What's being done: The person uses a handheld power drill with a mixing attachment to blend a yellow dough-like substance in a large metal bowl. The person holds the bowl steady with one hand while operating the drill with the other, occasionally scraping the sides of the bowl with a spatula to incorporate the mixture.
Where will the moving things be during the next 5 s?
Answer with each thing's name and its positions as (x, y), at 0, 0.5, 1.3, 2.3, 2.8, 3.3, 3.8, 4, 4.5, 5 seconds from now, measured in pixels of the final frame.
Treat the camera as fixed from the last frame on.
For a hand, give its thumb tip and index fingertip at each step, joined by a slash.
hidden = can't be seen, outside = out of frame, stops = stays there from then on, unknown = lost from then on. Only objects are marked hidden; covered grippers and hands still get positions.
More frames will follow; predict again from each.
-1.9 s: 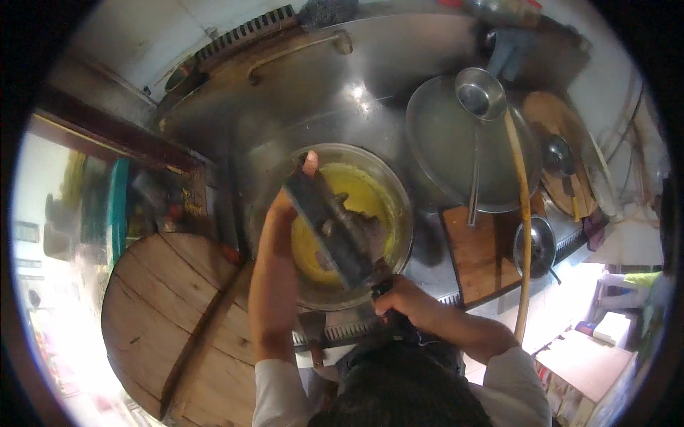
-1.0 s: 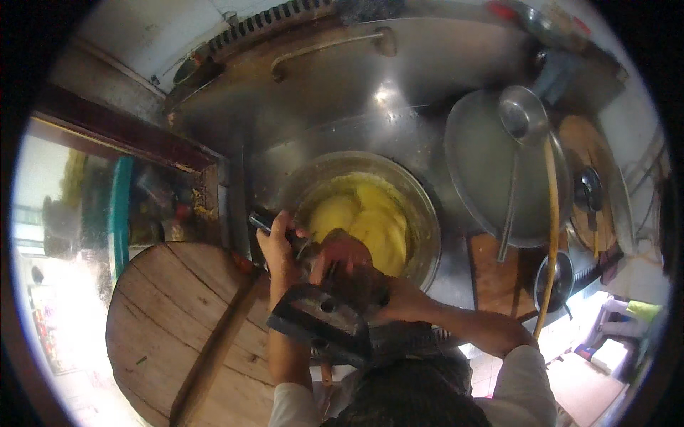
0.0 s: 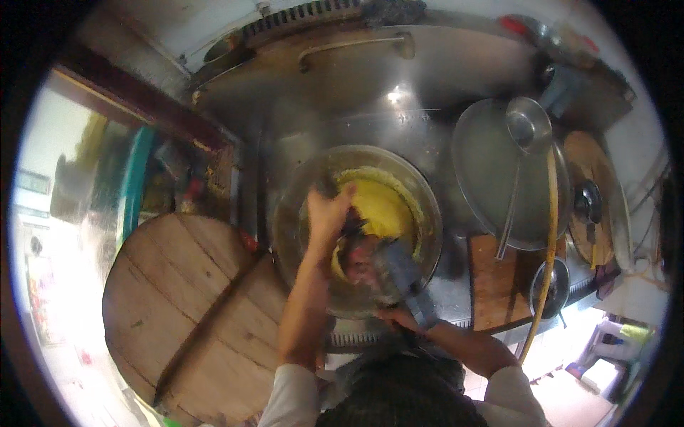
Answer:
red power drill mixer: (376, 267) (340, 263) (386, 258) (405, 255) (363, 293) (363, 321) (356, 335) (356, 318) (357, 332) (361, 302)
left hand: (350, 186)/(344, 186) (312, 191)/(312, 194) (352, 189)/(346, 183) (394, 187)/(389, 193) (296, 249)/(291, 249) (280, 293)/(273, 294) (268, 297)/(262, 300) (277, 289)/(269, 289) (263, 289)/(256, 290) (277, 271)/(272, 273)
right hand: (378, 312)/(379, 301) (373, 309)/(380, 292) (389, 315)/(389, 308) (387, 330)/(389, 324) (386, 303)/(395, 290) (398, 334)/(400, 312) (409, 356)/(409, 333) (386, 337)/(387, 317) (407, 352)/(409, 329) (405, 323)/(411, 305)

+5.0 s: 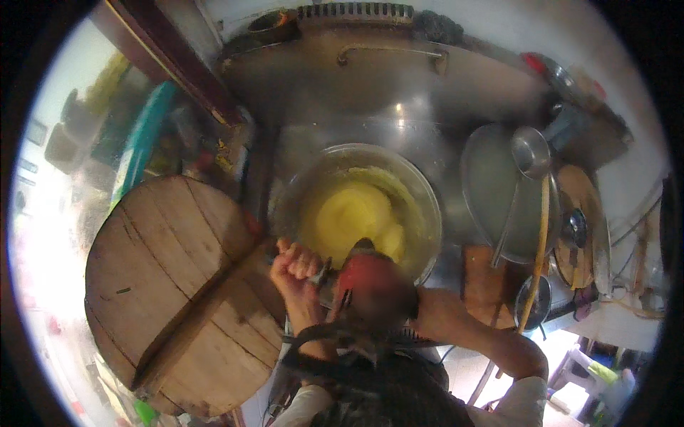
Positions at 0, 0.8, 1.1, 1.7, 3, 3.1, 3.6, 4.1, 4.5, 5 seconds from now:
red power drill mixer: (369, 294) (374, 265) (383, 258) (364, 259) (361, 261) (361, 256) (378, 263) (369, 260) (375, 254) (364, 276)
left hand: (288, 253)/(281, 256) (305, 227)/(303, 237) (305, 210)/(305, 221) (296, 223)/(290, 229) (296, 228)/(293, 236) (294, 232)/(296, 242) (316, 209)/(310, 218) (301, 226)/(297, 232) (300, 227)/(303, 234) (333, 203)/(326, 209)
right hand: (407, 318)/(411, 301) (431, 274)/(432, 264) (420, 286)/(424, 281) (412, 275)/(416, 265) (420, 278)/(427, 268) (428, 270)/(436, 264) (402, 290)/(402, 277) (414, 278)/(420, 265) (436, 284)/(446, 279) (377, 312)/(371, 298)

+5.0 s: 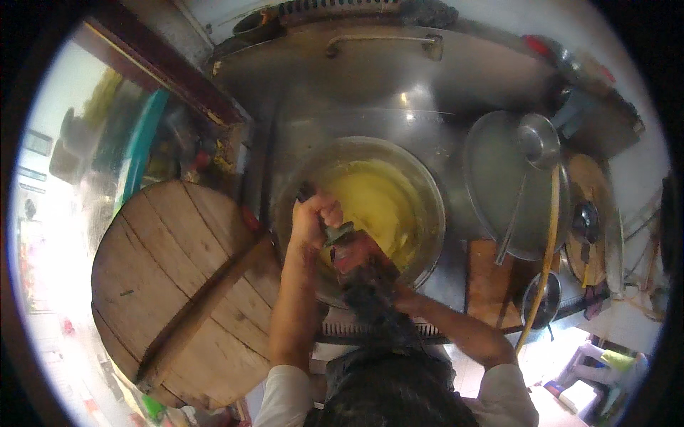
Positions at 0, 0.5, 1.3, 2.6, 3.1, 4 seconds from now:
red power drill mixer: (363, 271) (389, 221) (405, 216) (451, 210) (386, 209) (412, 169)
left hand: (328, 198)/(321, 204) (379, 137)/(377, 143) (364, 352)/(366, 351) (363, 369)/(361, 363) (365, 374)/(363, 367) (377, 394)/(385, 381)
right hand: (380, 307)/(375, 293) (392, 285)/(390, 281) (423, 282)/(408, 269) (456, 268)/(442, 255) (420, 262)/(402, 253) (430, 225)/(413, 214)

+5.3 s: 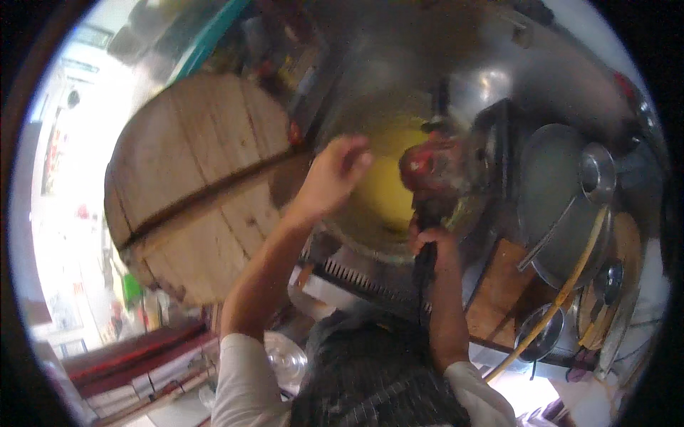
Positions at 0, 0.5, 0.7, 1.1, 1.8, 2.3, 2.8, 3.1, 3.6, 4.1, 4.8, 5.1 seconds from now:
red power drill mixer: (440, 169) (372, 168) (392, 174) (450, 197) (383, 186) (457, 211) (414, 209) (389, 188) (461, 224) (418, 203) (467, 220) (457, 223)
left hand: (370, 166)/(368, 157) (380, 94)/(375, 91) (410, 105)/(408, 104) (454, 132)/(451, 123) (375, 105)/(376, 112) (484, 153)/(475, 154) (418, 124)/(399, 106) (384, 108)/(380, 105) (485, 165)/(474, 156) (423, 122)/(405, 103) (483, 157)/(473, 148) (473, 162)/(462, 145)
right hand: (424, 239)/(419, 226) (387, 233)/(388, 227) (388, 247)/(391, 241) (422, 275)/(419, 272) (396, 241)/(401, 240) (419, 275)/(418, 274) (396, 257)/(395, 254) (397, 243)/(405, 243) (416, 290)/(417, 282) (397, 254)/(400, 246) (413, 285)/(413, 283) (411, 280)/(410, 278)

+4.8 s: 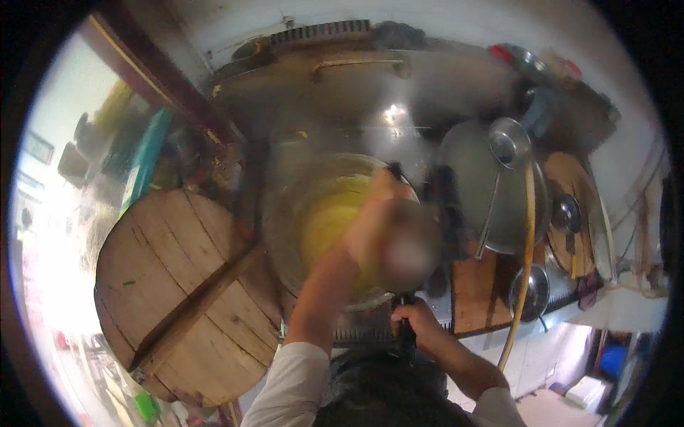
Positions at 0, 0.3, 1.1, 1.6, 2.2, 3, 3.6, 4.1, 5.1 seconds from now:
red power drill mixer: (410, 243) (404, 250) (358, 242) (374, 253) (343, 261) (359, 276) (353, 275) (345, 287) (364, 263)
left hand: (401, 187)/(391, 183) (396, 194)/(381, 184) (364, 178)/(362, 179) (358, 190)/(353, 183) (282, 242)/(280, 250) (290, 250)/(284, 253) (295, 246)/(290, 248) (272, 253)/(266, 260) (303, 238)/(296, 240)
right hand: (390, 315)/(390, 314) (388, 312)/(386, 311) (369, 315)/(372, 308) (379, 311)/(375, 306) (410, 280)/(410, 259) (387, 285)/(393, 276) (378, 285)/(380, 269) (377, 303)/(373, 290) (392, 273)/(394, 263)

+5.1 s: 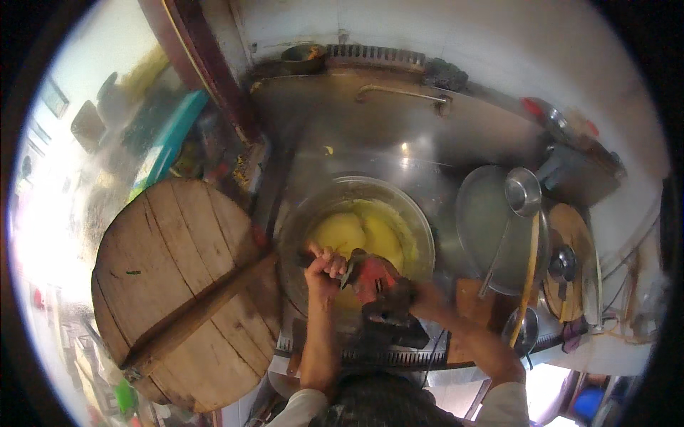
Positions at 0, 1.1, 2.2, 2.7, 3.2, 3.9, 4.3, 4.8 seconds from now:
red power drill mixer: (379, 288) (367, 276) (332, 269) (421, 273) (353, 277) (413, 267) (400, 246) (408, 236)
left hand: (327, 256)/(320, 258) (309, 248)/(306, 253) (315, 203)/(313, 206) (431, 222)/(416, 221) (334, 209)/(320, 199) (418, 212)/(408, 209) (343, 182)/(337, 180) (331, 157)/(326, 157)
right hand: (401, 300)/(403, 292) (416, 288)/(424, 280) (349, 315)/(355, 318) (405, 333)/(400, 328) (357, 320)/(354, 315) (399, 329)/(396, 327) (399, 299)/(386, 290) (402, 282)/(390, 271)

